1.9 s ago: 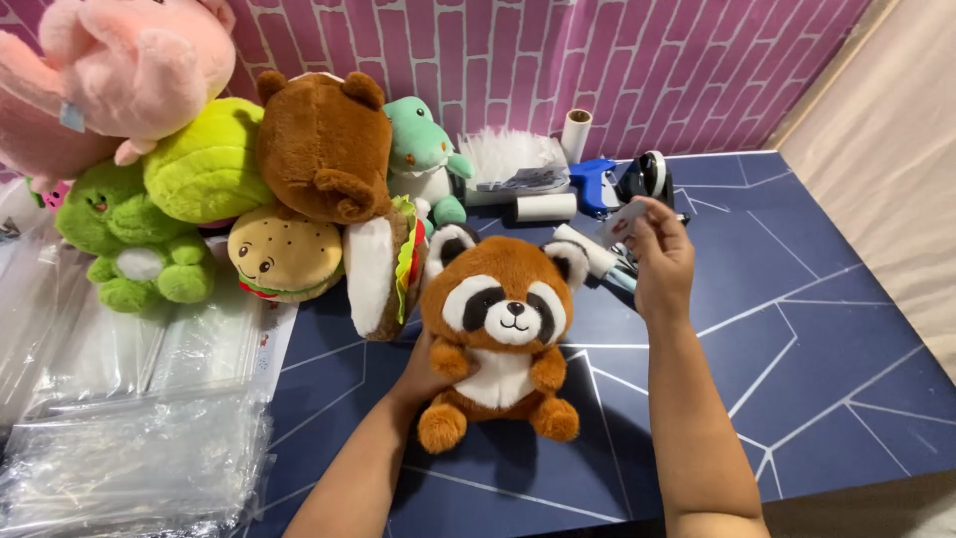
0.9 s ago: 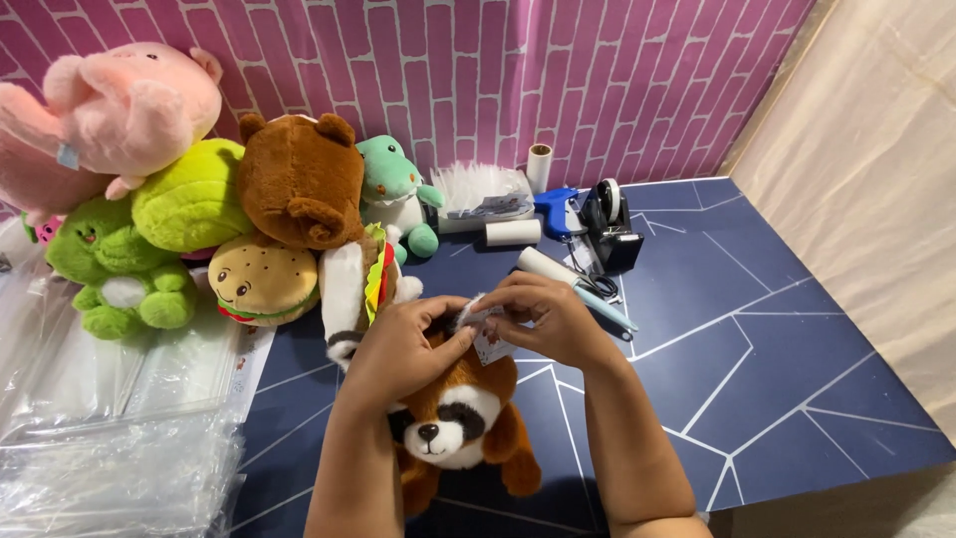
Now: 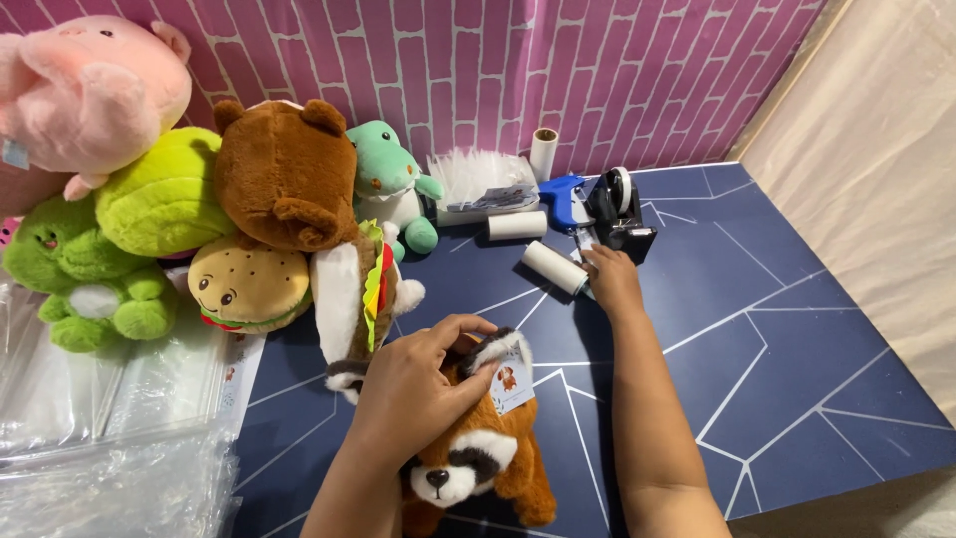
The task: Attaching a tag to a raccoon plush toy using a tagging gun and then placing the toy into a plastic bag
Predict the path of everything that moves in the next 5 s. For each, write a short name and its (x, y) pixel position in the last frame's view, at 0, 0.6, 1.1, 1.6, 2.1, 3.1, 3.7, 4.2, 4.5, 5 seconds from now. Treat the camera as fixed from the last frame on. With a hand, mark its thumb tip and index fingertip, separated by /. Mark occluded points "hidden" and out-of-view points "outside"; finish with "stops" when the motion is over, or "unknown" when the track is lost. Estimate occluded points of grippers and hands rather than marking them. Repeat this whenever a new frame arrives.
small printed paper tag: (509, 380) (509, 376) (509, 374) (513, 371) (519, 388) (521, 398) (519, 399) (520, 394) (519, 392) (518, 384)
blue tagging gun: (565, 200) (565, 200) (566, 194) (639, 282) (600, 423) (567, 437) (562, 439) (560, 434) (557, 429) (563, 422)
left hand: (498, 367)/(492, 329) (494, 363)/(485, 337) (495, 362)/(486, 336) (502, 360)/(493, 332) (510, 370)/(506, 341) (490, 380)/(522, 358) (499, 371)/(513, 353) (503, 366)/(521, 348) (501, 363)/(518, 345) (501, 357)/(516, 341)
right hand: (587, 264)/(581, 252) (550, 223)/(568, 209) (553, 217)/(599, 178) (637, 317)/(618, 239) (563, 434)/(546, 405) (545, 436)/(547, 401) (536, 437)/(555, 396) (537, 433)/(548, 389) (535, 432)/(546, 387) (539, 420)/(539, 394)

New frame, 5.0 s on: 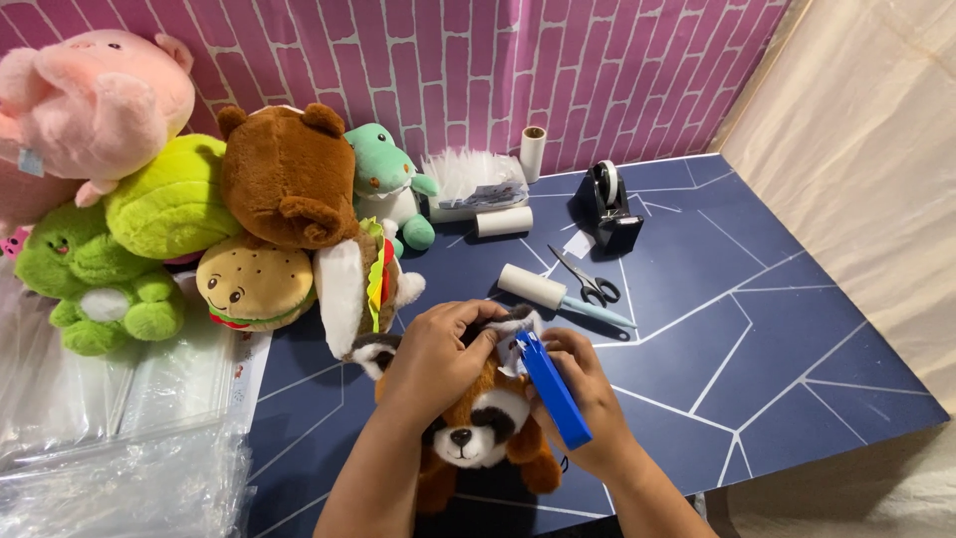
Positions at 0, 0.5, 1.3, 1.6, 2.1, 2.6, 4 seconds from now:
blue tagging gun: (553, 389) (547, 388) (537, 382) (542, 385) (548, 397) (544, 389) (541, 373)
right hand: (530, 390)/(530, 365) (530, 397)/(526, 359) (523, 394)/(521, 357) (528, 394)/(528, 359) (528, 396)/(540, 359) (529, 395)/(535, 354) (517, 362)/(527, 361)

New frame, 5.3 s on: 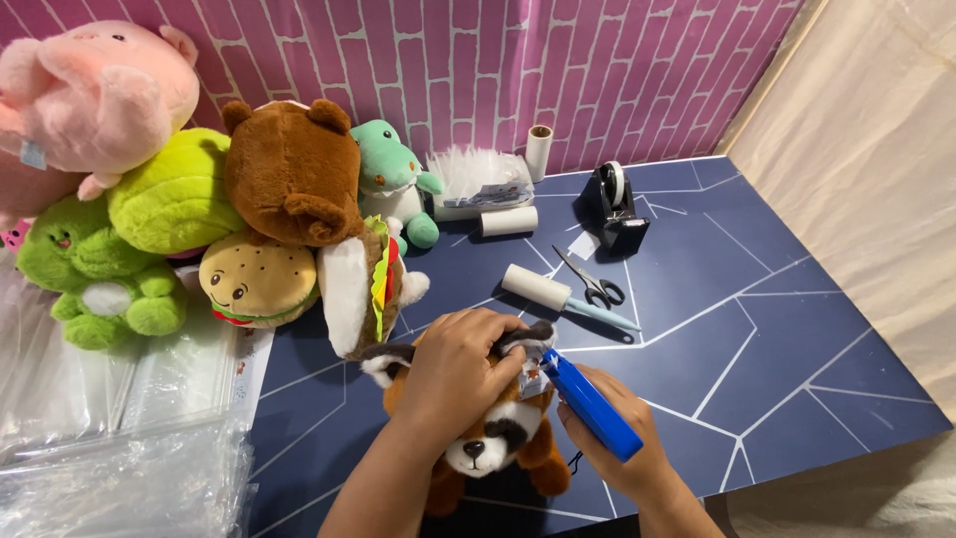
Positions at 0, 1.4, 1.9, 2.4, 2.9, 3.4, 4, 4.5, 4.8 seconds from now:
raccoon plush toy: (481, 418) (482, 419) (480, 414) (484, 420) (486, 420) (485, 421) (477, 392) (457, 375) (480, 339)
small printed paper tag: (533, 377) (538, 383) (527, 360) (527, 373) (526, 370) (533, 365) (538, 334) (513, 305) (543, 282)
blue tagging gun: (592, 407) (598, 408) (643, 405) (686, 330) (693, 316) (700, 328) stops
left hand: (520, 348)/(523, 330) (532, 367)/(547, 344) (514, 344)/(531, 324) (527, 362)/(526, 327) (509, 341)/(522, 313) (516, 348)/(523, 309) (483, 329)/(454, 273) (465, 441)/(453, 385) (507, 376)/(473, 331)
right hand: (559, 408)/(554, 380) (562, 417)/(554, 409) (605, 406)/(593, 395) (665, 337)/(688, 331) (684, 330)/(706, 320) (584, 368)/(614, 305) (506, 409)/(506, 362) (500, 364)/(498, 321) (531, 330)/(516, 313)

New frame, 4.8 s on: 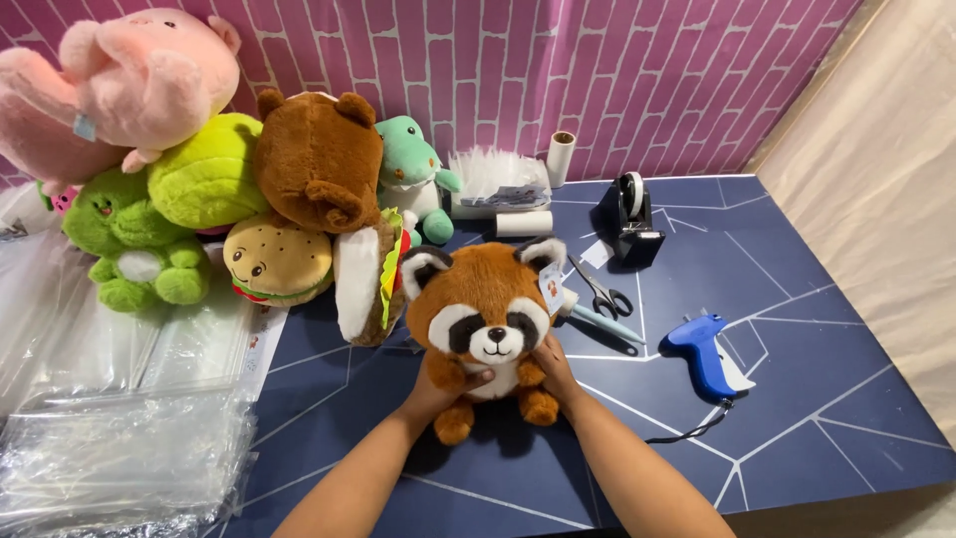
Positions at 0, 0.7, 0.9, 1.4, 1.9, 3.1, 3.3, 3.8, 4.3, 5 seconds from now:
raccoon plush toy: (484, 338) (491, 347) (487, 352) (495, 341) (519, 329) (635, 423) (634, 427) (636, 431) (637, 432) (590, 427)
small printed paper tag: (551, 287) (542, 281) (536, 286) (548, 281) (587, 278) (731, 457) (731, 464) (736, 472) (737, 474) (681, 477)
clear plastic bag: (124, 460) (124, 460) (124, 460) (131, 437) (209, 411) (439, 409) (439, 409) (439, 409) (409, 439) (382, 427)
strip of clear plastic tag fasteners: (400, 347) (400, 347) (400, 347) (400, 347) (400, 347) (452, 316) (462, 301) (526, 255) (522, 266) (522, 266)
left hand: (505, 376)/(477, 329) (476, 416)/(457, 389) (315, 408)/(285, 381) (153, 417)/(143, 394) (47, 535)/(98, 476) (421, 335)/(445, 314) (440, 318)/(447, 312) (500, 299)/(510, 274) (394, 416)/(376, 385) (411, 455)/(404, 456)
right hand: (537, 334)/(523, 316) (535, 346)/(514, 340) (528, 343)/(506, 340) (555, 378)/(538, 366) (616, 459)/(615, 425) (616, 492)/(649, 465) (634, 478)/(638, 463) (628, 490)/(642, 463) (619, 498)/(652, 477) (578, 492)/(584, 473)

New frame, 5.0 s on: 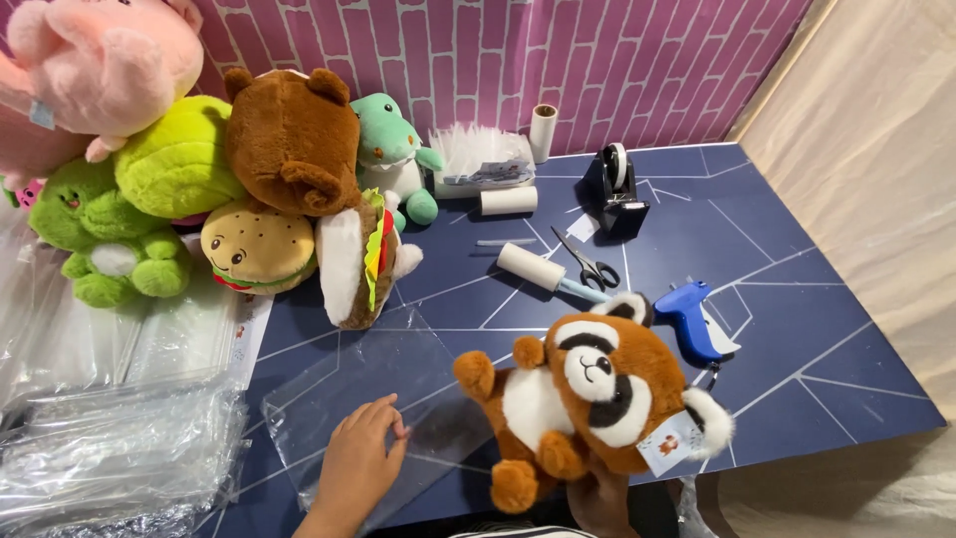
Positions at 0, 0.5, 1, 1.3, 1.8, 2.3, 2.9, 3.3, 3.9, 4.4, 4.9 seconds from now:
raccoon plush toy: (580, 400) (530, 439) (583, 462) (574, 463) (586, 464) (590, 461) (586, 439) (572, 432) (555, 423) (542, 427) (544, 431)
small printed paper tag: (669, 444) (567, 529) (670, 531) (664, 530) hidden hidden hidden (629, 521) (576, 482) (538, 478) (526, 485)
clear plastic bag: (373, 411) (365, 413) (391, 405) (405, 405) (409, 394) (486, 284) (492, 305) (488, 298) (479, 293) (503, 300) (535, 311)
left hand: (403, 437)/(396, 438) (403, 431)/(413, 419) (412, 386)/(422, 369) (443, 393)/(451, 361) (418, 379)/(416, 339) (518, 356)/(533, 325) (480, 374)/(496, 382) (500, 386)/(506, 327) (467, 361)/(492, 329) (475, 367)/(496, 328) (474, 415)/(514, 380)
right hand: (571, 464)/(576, 446) (679, 400)/(666, 388) (565, 415)/(564, 394) (511, 455)/(487, 395) (537, 440)/(508, 402) (532, 445)/(511, 391) (546, 380)/(535, 351) (539, 352)/(530, 315) (552, 347)/(565, 320) (545, 353)/(561, 320) (601, 383)/(587, 369)

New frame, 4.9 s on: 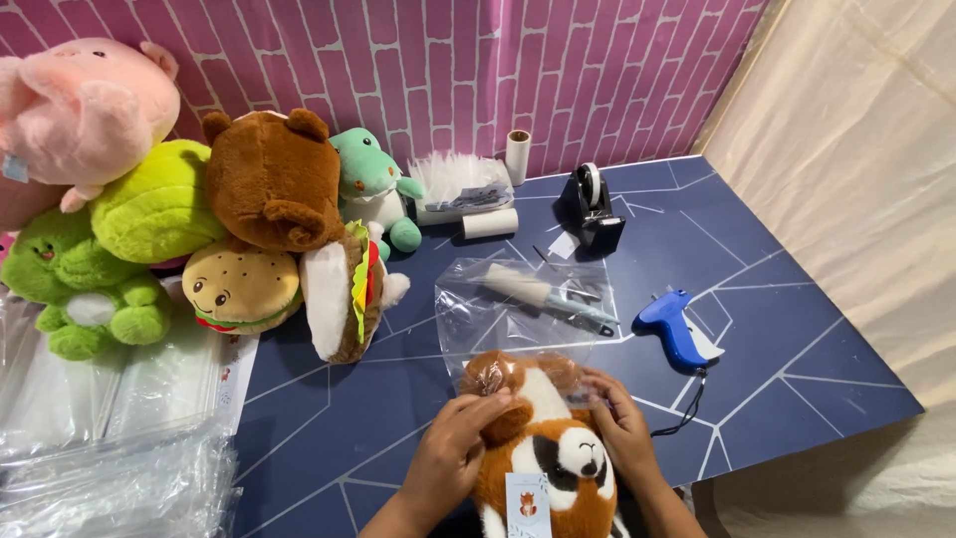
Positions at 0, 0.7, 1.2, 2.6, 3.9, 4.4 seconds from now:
raccoon plush toy: (541, 448) (528, 450) (528, 445) (513, 429) (500, 428) (496, 432)
small printed paper tag: (527, 505) (498, 506) (491, 498) (463, 474) (442, 490) (459, 505)
clear plastic bag: (523, 329) (512, 341) (502, 345) (507, 340) (492, 345) (475, 340)
left hand: (470, 438)/(508, 399) (474, 462)/(466, 424) (465, 441)/(465, 434) (459, 479)/(450, 425) (451, 482)/(445, 457) (455, 439)/(457, 410)
right hand: (593, 396)/(578, 382) (587, 456)/(574, 405) (583, 432)/(585, 409) (562, 474)/(583, 418) (552, 476)/(555, 425) (543, 415)/(526, 398)

